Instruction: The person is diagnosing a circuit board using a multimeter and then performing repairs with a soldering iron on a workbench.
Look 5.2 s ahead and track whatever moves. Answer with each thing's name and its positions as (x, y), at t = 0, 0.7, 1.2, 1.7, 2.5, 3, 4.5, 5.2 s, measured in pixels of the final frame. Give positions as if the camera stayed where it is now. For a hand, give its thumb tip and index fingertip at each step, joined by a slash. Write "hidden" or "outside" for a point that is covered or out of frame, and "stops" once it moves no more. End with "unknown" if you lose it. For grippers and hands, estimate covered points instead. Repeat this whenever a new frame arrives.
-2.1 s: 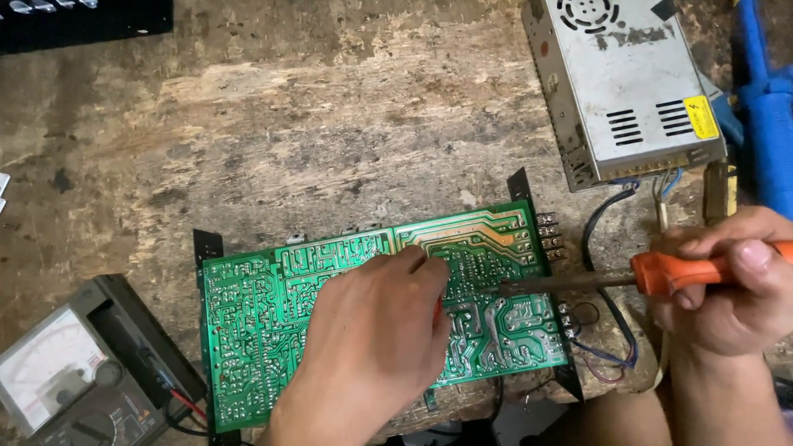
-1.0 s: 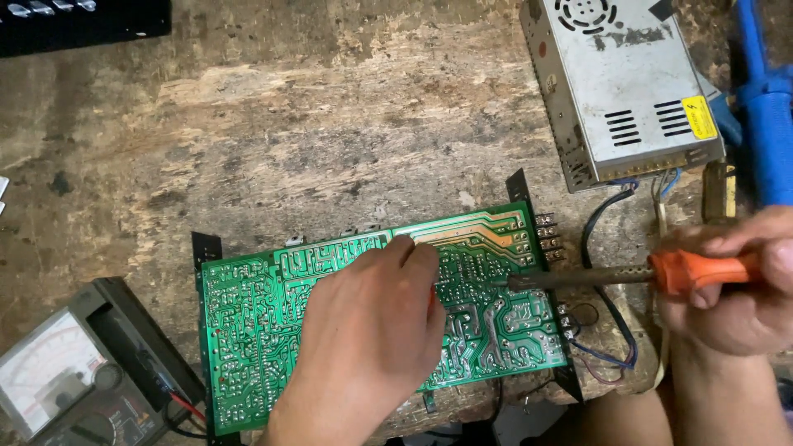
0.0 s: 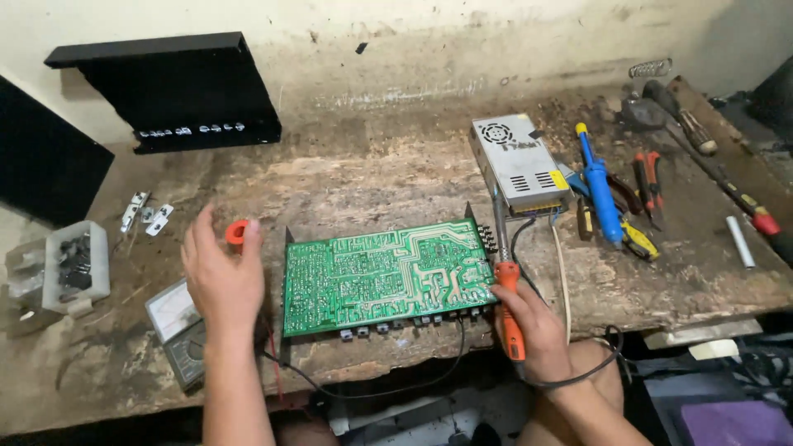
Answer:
orange soldering iron: (507, 280) (511, 140) (509, 130) (531, 215) (553, 226) (548, 263) (543, 265) (539, 263)
green circuit board: (387, 278) (371, 202) (373, 195) (375, 245) (376, 291) stops
left hand: (255, 227)/(215, 213) (425, 231)/(432, 218) (376, 217)/(429, 206) (393, 269)/(433, 268) (408, 324)/(430, 301) (407, 320)/(434, 294) stops
right hand: (500, 313)/(499, 286) (501, 167)/(492, 127) (498, 157)/(488, 118) (507, 246)/(516, 212) (575, 228)/(572, 223) (570, 250)/(559, 259) (562, 248)/(553, 257) (558, 246)/(551, 255)

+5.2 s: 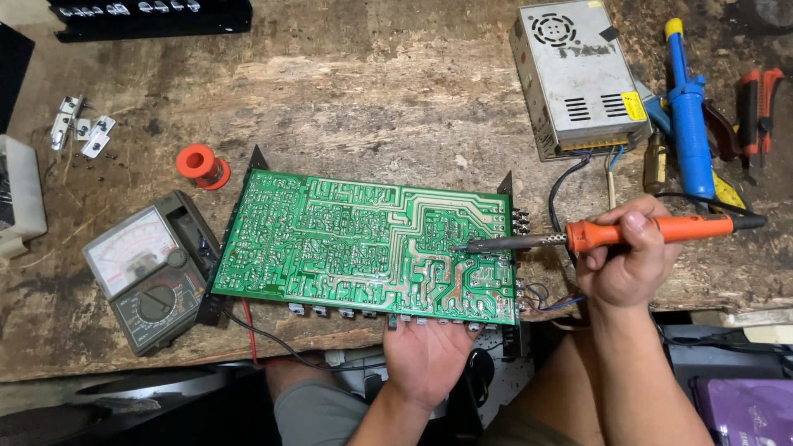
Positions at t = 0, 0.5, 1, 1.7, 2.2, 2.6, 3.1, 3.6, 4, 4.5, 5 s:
orange soldering iron: (595, 235) (597, 228) (580, 219) (535, 274) (582, 201) (622, 187) (618, 199) (648, 191) (645, 163) (560, 133) (589, 184)
orange solder spool: (201, 166) (201, 166) (201, 166) (201, 166) (201, 166) (201, 166) (201, 166) (211, 159) (304, 149) (484, 209) (418, 189)
green circuit board: (368, 247) (370, 247) (373, 249) (374, 243) (383, 217) (391, 220) (388, 207) (389, 196) stops
left hand: (404, 288)/(440, 259) (404, 290)/(438, 262) (407, 290)/(442, 265) (412, 278)/(446, 254) (414, 271)/(456, 270) (293, 321)/(271, 303) (260, 271)/(252, 251) (225, 145)/(191, 137) (343, 144)/(336, 122) (518, 166)/(515, 174) (416, 150)/(411, 158)
right hand: (632, 215)/(615, 225) (637, 207)/(611, 217) (591, 266)/(581, 230) (521, 350)/(526, 288) (539, 271)/(567, 211) (578, 240)/(614, 188) (580, 247)/(611, 211) (652, 239)/(639, 201) (627, 222)/(627, 182) (541, 162)/(553, 150) (633, 184)/(620, 184)

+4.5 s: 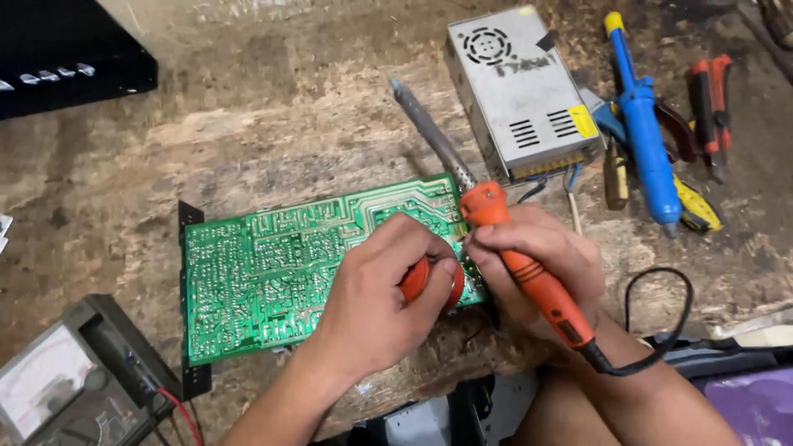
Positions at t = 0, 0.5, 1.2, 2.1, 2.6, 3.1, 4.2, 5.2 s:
orange soldering iron: (491, 213) (552, 239) (551, 260) (550, 262) (554, 264) (554, 265) (553, 266) (564, 250)
orange solder spool: (431, 281) (349, 249) (373, 264) (378, 264) (377, 259) hidden hidden hidden
left hand: (448, 261)/(447, 268) (341, 231)/(337, 241) (370, 253)/(357, 253) (373, 254)/(364, 249) (371, 246)/(363, 241) (380, 256)/(370, 248) (379, 251)/(372, 243) (363, 236)/(359, 230)
right hand: (476, 249)/(486, 236) (588, 245)/(576, 233) (596, 250)/(567, 246) (593, 254)/(569, 248) (601, 256)/(570, 249) (600, 258)/(571, 253) (601, 260)/(573, 253) (617, 257)/(594, 244)

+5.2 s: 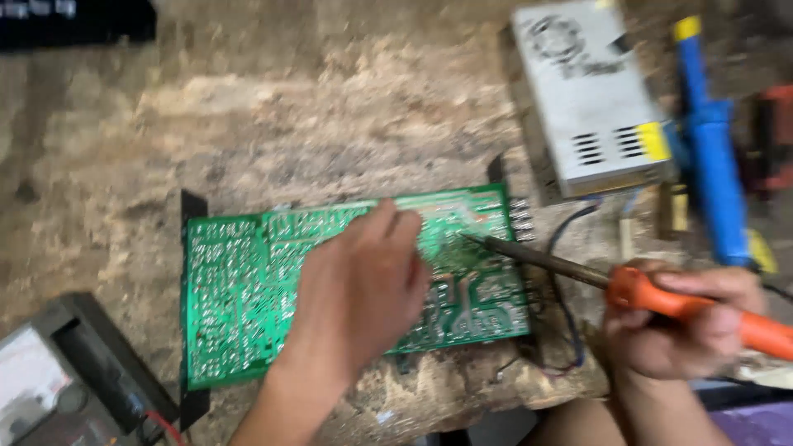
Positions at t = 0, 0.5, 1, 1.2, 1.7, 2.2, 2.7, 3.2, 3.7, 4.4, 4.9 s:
orange soldering iron: (638, 291) outside outside outside stops
orange solder spool: hidden (150, 187) (100, 212) stops
green circuit board: (353, 285) (353, 285) (353, 285) (353, 285) (353, 285) (306, 272) (295, 280) stops
small screwdriver with yellowish handle: (675, 209) (675, 209) (675, 209) (675, 209) (675, 209) (675, 209) (675, 209) (685, 193) (747, 340) (586, 405) (578, 425)
black cable with thin wire ends: (553, 270) (553, 270) (553, 270) (553, 270) (558, 263) (555, 288) (548, 293) (553, 303) (552, 301) (556, 324) (556, 330)
blue desoldering pump: (711, 142) (711, 142) (711, 142) (711, 142) (711, 142) (711, 142) (711, 142) (745, 133) outside stops
left hand: (411, 253)/(408, 247) (126, 153)/(112, 164) unknown
right hand: (730, 322)/(681, 292) outside outside outside outside/(592, 430) outside (667, 437)/(656, 420) (699, 240)/(719, 213) (760, 392)/outside outside outside

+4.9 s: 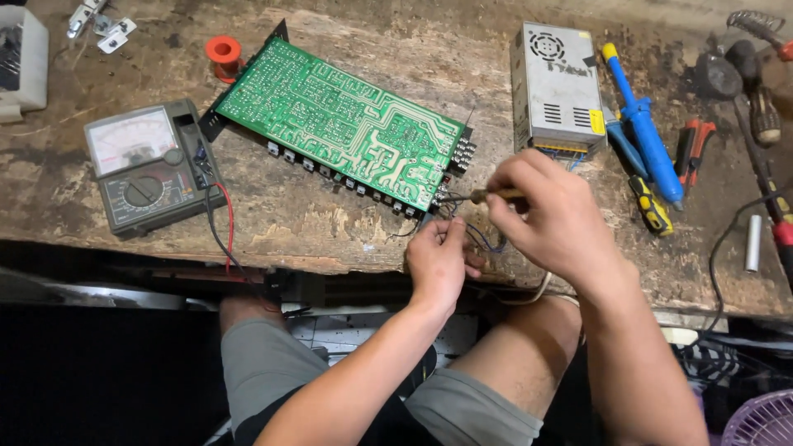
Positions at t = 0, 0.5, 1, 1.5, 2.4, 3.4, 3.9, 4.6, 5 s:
small screwdriver with yellowish handle: (488, 196) (463, 161) hidden hidden (454, 162) (462, 165) (466, 161) hidden hidden
left hand: (458, 219)/(465, 229) (463, 218)/(469, 232) (461, 217)/(469, 229) (457, 215)/(466, 225) (455, 217)/(466, 226) (452, 212)/(465, 224) (439, 214)/(451, 219) (435, 211)/(453, 220) (434, 210)/(455, 224)
right hand: (489, 192)/(492, 188) (457, 161)/(471, 149) (442, 161)/(457, 143) (440, 157)/(447, 143) (444, 172)/(440, 138) (468, 177)/(451, 149) (457, 171)/(468, 154) (430, 160)/(457, 152) (436, 162)/(438, 140)

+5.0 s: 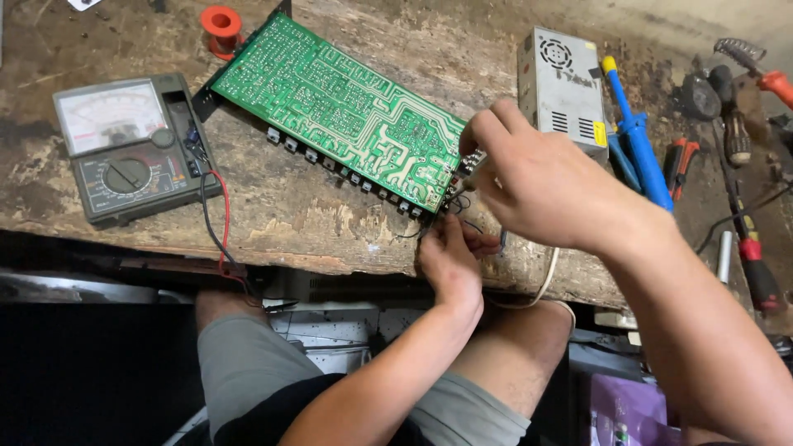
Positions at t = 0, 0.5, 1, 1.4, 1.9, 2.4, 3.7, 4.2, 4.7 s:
small screwdriver with yellowish handle: hidden (470, 172) (466, 187) (476, 186) (490, 189) (484, 186) (466, 176) (474, 180) hidden
right hand: (474, 174)/(477, 150) (466, 178)/(482, 168) (461, 164)/(490, 159) (477, 183)/(479, 174) (493, 194)/(493, 182) (487, 190)/(491, 184) (469, 180)/(462, 164) (486, 182)/(496, 179) (477, 174)/(497, 185)

